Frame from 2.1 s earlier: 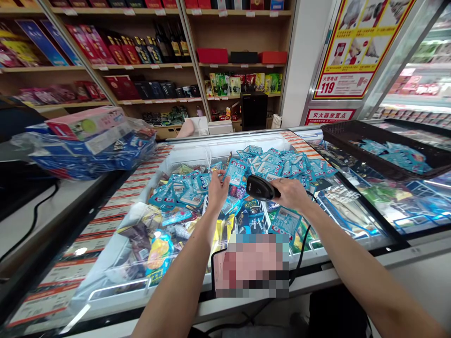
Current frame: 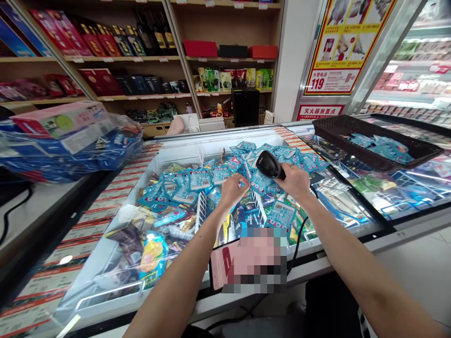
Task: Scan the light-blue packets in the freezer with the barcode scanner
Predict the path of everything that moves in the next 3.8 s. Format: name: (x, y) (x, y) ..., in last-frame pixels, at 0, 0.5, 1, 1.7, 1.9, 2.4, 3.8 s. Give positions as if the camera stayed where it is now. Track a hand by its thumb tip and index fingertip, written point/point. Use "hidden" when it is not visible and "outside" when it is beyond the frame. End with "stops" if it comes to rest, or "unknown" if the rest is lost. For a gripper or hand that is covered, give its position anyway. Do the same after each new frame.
black barcode scanner: (269, 165) (267, 169) (262, 173) (262, 173) (261, 174) (266, 170) (280, 155)
light-blue packet: (242, 180) (242, 170) (240, 170) (240, 170) (240, 170) (234, 169) hidden
left hand: (250, 184)/(248, 186) (233, 175)/(236, 170) (235, 175)/(230, 168) (235, 175)/(232, 168) (235, 175)/(233, 168) (230, 174)/(228, 167) (250, 147)/(244, 139)
right hand: (275, 175)/(280, 168) (273, 178)/(276, 170) (271, 183)/(271, 173) (271, 183)/(272, 173) (270, 183)/(272, 173) (273, 179)/(276, 170) (286, 165)/(290, 160)

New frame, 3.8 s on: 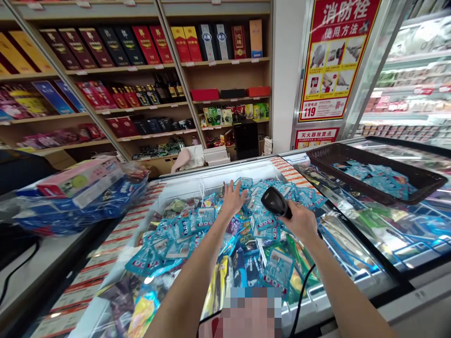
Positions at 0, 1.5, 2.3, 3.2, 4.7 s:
black barcode scanner: (276, 202) (283, 212) (274, 220) (256, 225) (253, 233)
light-blue packet: (278, 269) (283, 247) hidden hidden hidden
light-blue packet: hidden hidden (250, 227) (224, 217) (226, 221)
left hand: (246, 192)/(241, 182) (284, 277)/(285, 236) (264, 240)/(261, 219) (218, 230)/(218, 232) (222, 230)/(222, 230)
right hand: (282, 213)/(285, 207) (290, 227)/(297, 218) (282, 234)/(288, 226) (268, 235)/(266, 224) (265, 243)/(262, 231)

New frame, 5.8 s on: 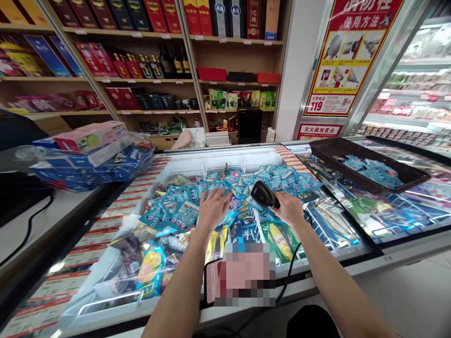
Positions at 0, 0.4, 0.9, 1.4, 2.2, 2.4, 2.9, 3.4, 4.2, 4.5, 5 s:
black barcode scanner: (264, 195) (270, 190) (274, 185) (274, 185) (261, 198) (260, 198) (259, 200) (259, 199) (266, 190) (267, 190) (269, 187)
light-blue packet: hidden hidden hidden (248, 191) (228, 186) (229, 185) (230, 184) (230, 185) (201, 191) hidden hidden
left hand: (229, 201)/(231, 195) (222, 199)/(222, 194) (245, 197)/(249, 187) (253, 195)/(249, 184) (229, 192)/(226, 193) (230, 193)/(226, 194) (230, 193)/(227, 194) (230, 193)/(227, 194) (213, 194)/(203, 183) (225, 197)/(228, 193) (248, 205)/(254, 197)
right hand: (272, 203)/(273, 196) (276, 199)/(280, 191) (279, 196)/(284, 190) (279, 196)/(284, 190) (269, 206)/(269, 197) (269, 207)/(269, 199) (269, 207)/(268, 201) (269, 208)/(268, 200) (271, 201)/(276, 193) (271, 201)/(277, 193) (274, 197)/(279, 191)

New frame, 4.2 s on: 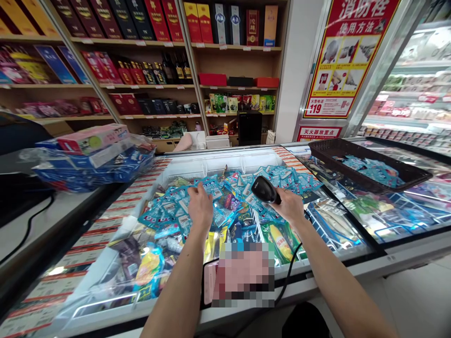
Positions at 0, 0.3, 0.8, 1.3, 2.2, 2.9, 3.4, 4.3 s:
light-blue packet: hidden hidden hidden (244, 197) (239, 193) (239, 186) (239, 185) (234, 186)
left hand: (211, 194)/(202, 183) (224, 197)/(227, 193) (246, 205)/(252, 196) (248, 206)/(246, 200) (238, 193)/(233, 187) (241, 195)/(238, 184) (237, 192)/(232, 177) (230, 193)/(229, 183)

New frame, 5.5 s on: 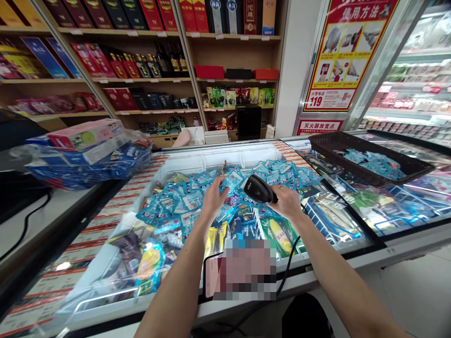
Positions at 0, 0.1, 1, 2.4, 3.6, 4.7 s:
light-blue packet: (233, 181) (226, 180) (206, 186) hidden hidden hidden
left hand: (228, 188)/(227, 178) (223, 187)/(220, 176) (218, 193)/(222, 191) (233, 191)/(231, 186) (227, 187)/(225, 181) (227, 187)/(226, 181)

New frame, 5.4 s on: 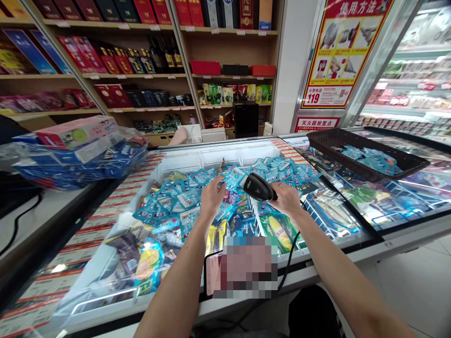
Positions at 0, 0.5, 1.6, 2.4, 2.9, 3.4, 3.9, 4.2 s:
black barcode scanner: (259, 188) (260, 187) (266, 171) (265, 171) (265, 172) (261, 175) (254, 184) (252, 187)
light-blue packet: hidden hidden hidden (267, 198) (235, 190) (220, 183) (226, 183) (226, 183)
left hand: (226, 184)/(225, 179) (218, 182)/(216, 176) (238, 191)/(238, 187) (269, 197)/(266, 192) (232, 184)/(230, 182) (227, 189)/(221, 179) stops
right hand: (268, 196)/(267, 188) (268, 195)/(268, 187) (274, 180)/(276, 172) (273, 180)/(275, 173) (273, 181)/(275, 173) (269, 184)/(269, 176) (264, 189)/(261, 183) (262, 192)/(260, 186)

